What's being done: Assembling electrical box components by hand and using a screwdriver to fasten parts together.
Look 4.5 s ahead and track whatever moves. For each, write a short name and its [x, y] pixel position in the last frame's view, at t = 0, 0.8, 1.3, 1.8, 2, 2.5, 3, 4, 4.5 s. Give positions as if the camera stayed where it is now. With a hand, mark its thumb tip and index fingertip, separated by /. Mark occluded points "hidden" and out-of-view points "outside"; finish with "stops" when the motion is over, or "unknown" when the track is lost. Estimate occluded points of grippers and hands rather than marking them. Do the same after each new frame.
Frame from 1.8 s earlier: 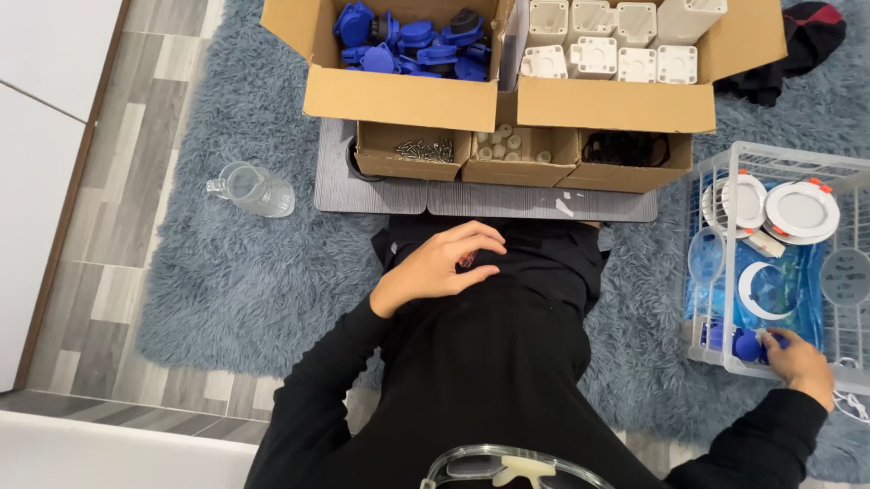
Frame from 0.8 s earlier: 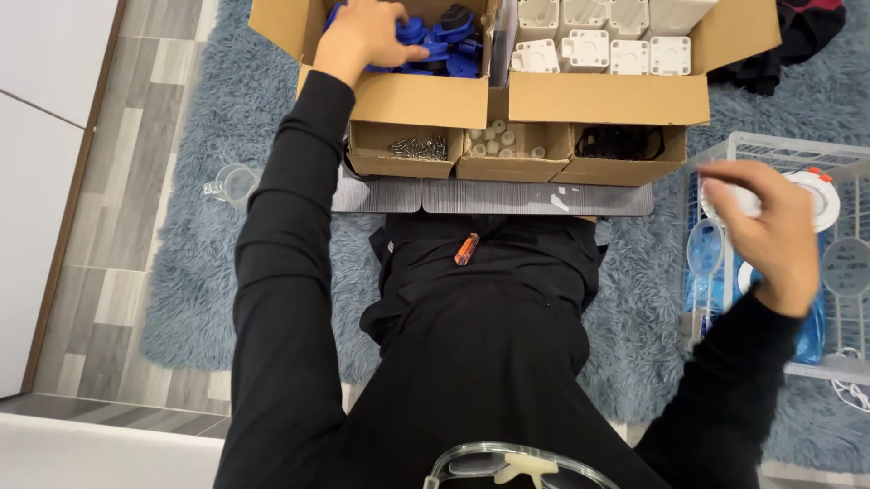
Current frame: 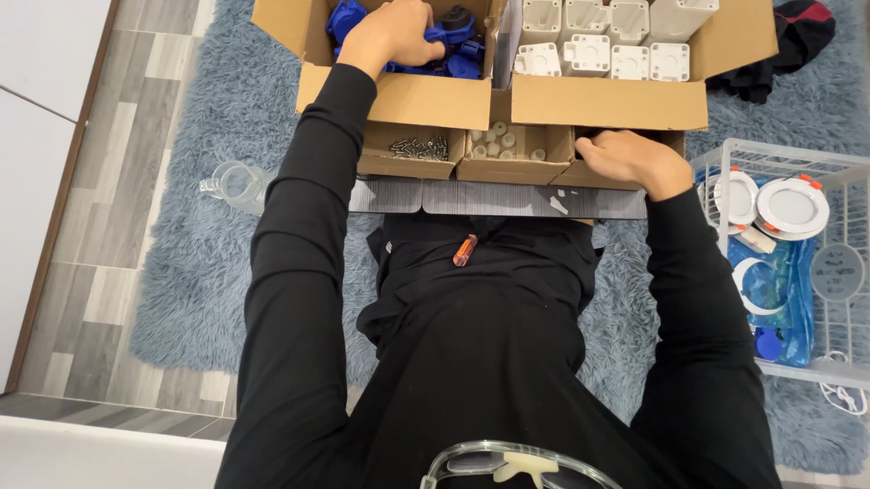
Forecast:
blue socket with flip lid and black back: hidden [423, 143] [476, 223] [484, 211] [488, 208] [490, 205] [495, 198] stops
black rubber gasket: hidden hidden [627, 143] [620, 162] [586, 190] [536, 215] [521, 219] [499, 230] [500, 226]
left hand: [432, 48]/[426, 28] [424, 173]/[431, 99] [489, 238]/[480, 211] [502, 215]/[481, 201] [515, 209]/[481, 199] [505, 223]/[485, 191] [499, 235]/[498, 208] [488, 235]/[492, 234] [484, 231]/[490, 230]
right hand: [587, 143]/[607, 171] [612, 148]/[618, 138] [635, 159]/[633, 138] [634, 171]/[638, 155] [608, 186]/[606, 175] [555, 215]/[553, 206] [539, 224]/[545, 202] [511, 239]/[514, 231] [510, 236]/[515, 233]

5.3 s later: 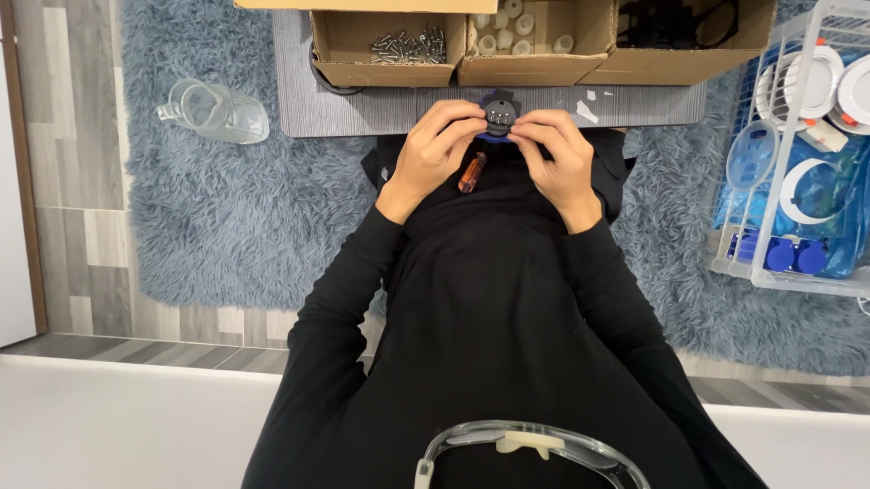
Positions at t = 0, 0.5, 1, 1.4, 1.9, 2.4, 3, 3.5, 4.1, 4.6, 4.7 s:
blue socket with flip lid and black back: [499, 118] [502, 118] [501, 115] [503, 117] [500, 117] [513, 125] [522, 135] [521, 142] [515, 146] [509, 151] [506, 149]
black rubber gasket: [499, 115] [501, 115] [500, 111] [501, 114] [499, 115] [512, 125] [521, 133] [520, 140] [514, 141] [508, 149] [504, 149]
left hand: [478, 121]/[486, 120] [486, 123]/[492, 120] [484, 125]/[486, 128] [490, 136]/[485, 135] [496, 136]/[478, 112] [505, 146]/[500, 116] [507, 151]/[512, 115] [497, 136]/[508, 121] [497, 136]/[500, 118] [488, 143]/[510, 105] [483, 140]/[505, 103]
right hand: [511, 129]/[513, 126] [514, 120]/[515, 119] [514, 127]/[513, 127] [513, 130]/[513, 128] [522, 121]/[520, 115] [533, 109]/[533, 102] [540, 118]/[540, 112] [539, 126]/[539, 122] [531, 133]/[536, 126] [533, 129]/[533, 117] [554, 99]/[555, 86]

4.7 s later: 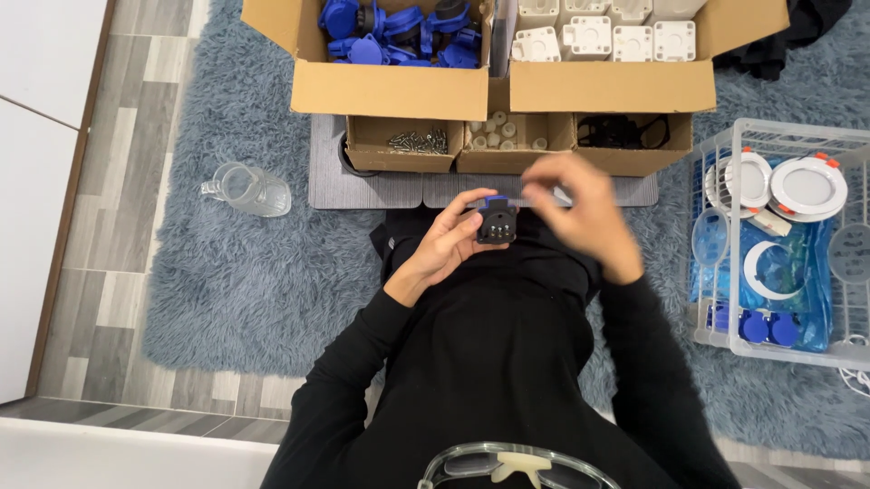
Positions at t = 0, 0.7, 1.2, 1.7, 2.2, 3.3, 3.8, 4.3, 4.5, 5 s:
blue socket with flip lid and black back: [496, 220] [492, 223] [469, 207] [475, 220] [506, 244] [504, 244] [492, 250] [487, 251] [488, 248] [482, 242]
black rubber gasket: [496, 223] [489, 221] [469, 205] [480, 221] hidden hidden hidden hidden hidden hidden
white plastic housing box: [676, 8] outside [594, 166] [528, 209] [527, 237] [512, 232] [495, 226] [488, 228] [488, 227] [489, 217]
left hand: [479, 216]/[495, 189] [482, 226]/[490, 190] [476, 219]/[464, 169] [496, 252]/[474, 186] [519, 268]/[512, 210] [514, 259]/[509, 207] [509, 268]/[500, 205] [505, 266]/[497, 208] [503, 261]/[497, 207] [502, 253]/[492, 206]
right hand: [532, 185]/[532, 175] [663, 11]/outside [564, 186]/[619, 178] [510, 248]/[539, 174] [493, 267]/[512, 200] [489, 258]/[505, 207] [484, 250]/[494, 216] [478, 253]/[488, 216] [476, 253]/[488, 212] [490, 276]/[497, 197]

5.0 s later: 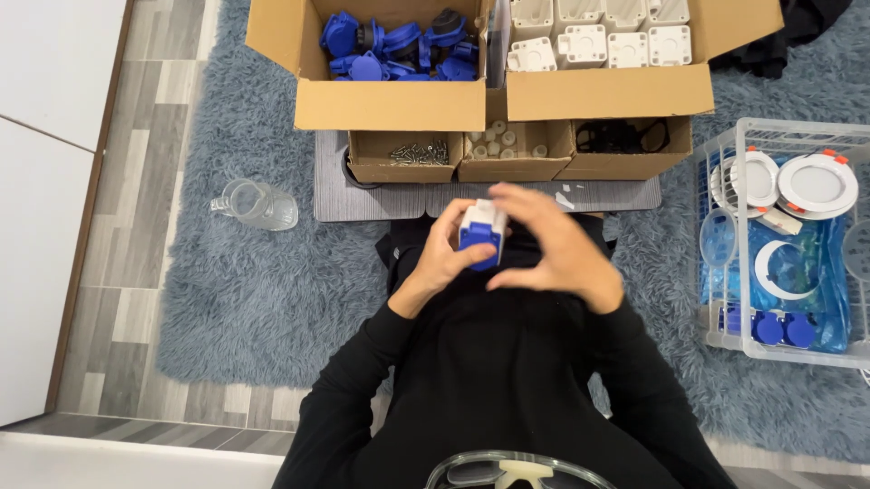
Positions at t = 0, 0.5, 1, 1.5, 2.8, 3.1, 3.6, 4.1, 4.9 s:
blue socket with flip lid and black back: [480, 246] [464, 235] [466, 237] [474, 240] [457, 235] [464, 241] [495, 264] [495, 280] [492, 210]
white plastic housing box: [484, 220] [469, 208] [475, 212] [480, 217] [467, 219] [472, 223] [489, 242] [491, 256] [477, 212]
left hand: [500, 256]/[489, 210] [480, 240]/[470, 195] [481, 234]/[476, 195] [487, 237]/[480, 197] [475, 234]/[468, 200] [487, 247]/[476, 210] [516, 273]/[491, 224] [515, 287]/[504, 240] [508, 229]/[489, 190]
right hand: [488, 279]/[492, 200] [537, 181]/[540, 155] [496, 157]/[502, 149] [480, 147]/[503, 160] [496, 234]/[494, 223] [500, 240]/[502, 233] [511, 225]/[512, 246] [508, 219]/[499, 261] [477, 263]/[481, 253]

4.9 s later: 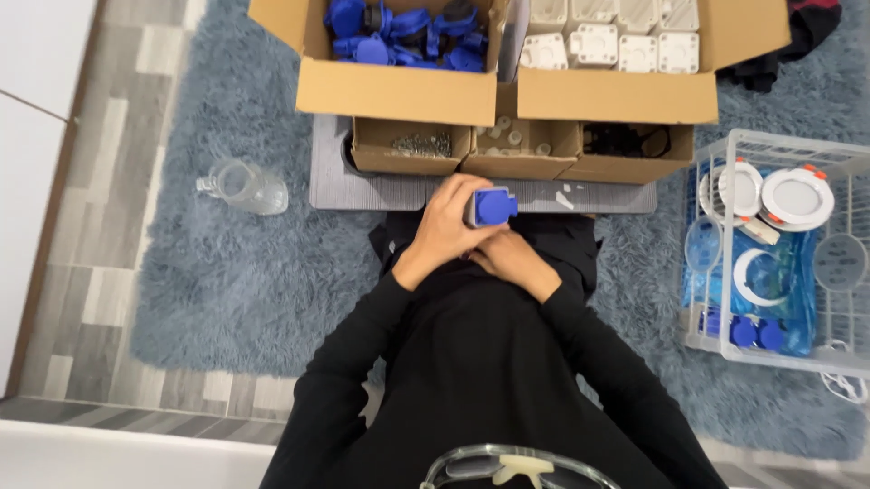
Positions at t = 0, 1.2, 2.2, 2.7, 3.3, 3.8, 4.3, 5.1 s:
blue socket with flip lid and black back: [495, 206] [492, 188] [478, 177] [476, 189] [489, 191] stops
white plastic housing box: [480, 208] [489, 197] [475, 189] [471, 202] [485, 208] stops
orange-handled screwdriver: hidden [585, 249] [498, 144] [479, 154] [574, 193] [579, 214] [586, 219] [598, 217]
small metal screw: hidden hidden hidden hidden [444, 155] [443, 189] [448, 197] [454, 204]
left hand: [508, 227]/[492, 187] [496, 215]/[490, 177] [485, 204]/[475, 161] [489, 214]/[474, 164] [433, 187]/[418, 156] [439, 196]/[443, 179] [440, 201]/[451, 189] [447, 209]/[456, 198]
right hand: [471, 257]/[475, 248] [599, 260]/[622, 235] [494, 158]/[520, 153] [473, 161]/[492, 149] [607, 199]/[627, 191] [614, 221]/[634, 212] [621, 228]/[644, 217] [629, 226]/[659, 211]

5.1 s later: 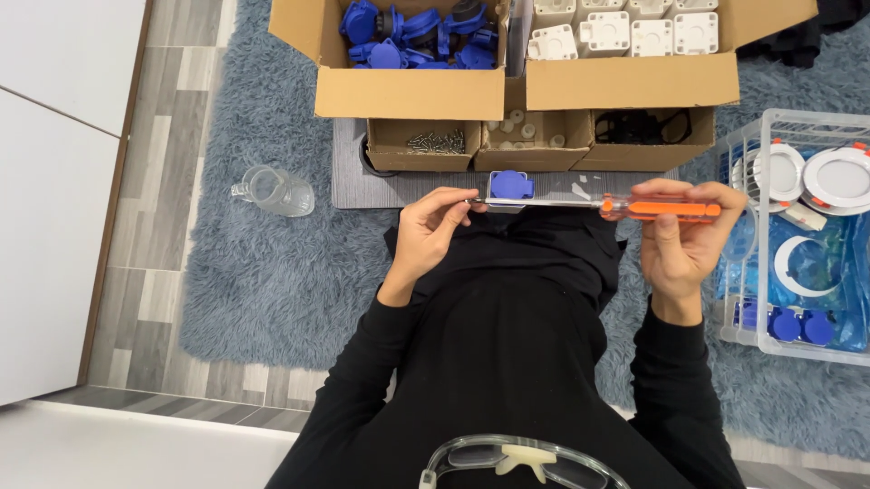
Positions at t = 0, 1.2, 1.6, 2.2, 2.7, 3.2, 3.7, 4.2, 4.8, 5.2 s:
orange-handled screwdriver: [628, 208] [574, 135] [565, 111] [564, 110] [560, 109] [570, 119] [564, 110] [553, 117] stops
small metal screw: [474, 201] [530, 176] stops
left hand: [467, 207]/[476, 195] [525, 214]/[516, 188] [523, 209]/[514, 186] stops
right hand: [663, 216]/[697, 199] [583, 121]/[604, 102] [571, 131]/[581, 53] [555, 117]/[558, 52] [529, 110]/[549, 61] [588, 136]/[559, 48] [530, 110]/[564, 59] [568, 140]/[542, 66] [529, 117]/[544, 58] [546, 132]/[549, 61]

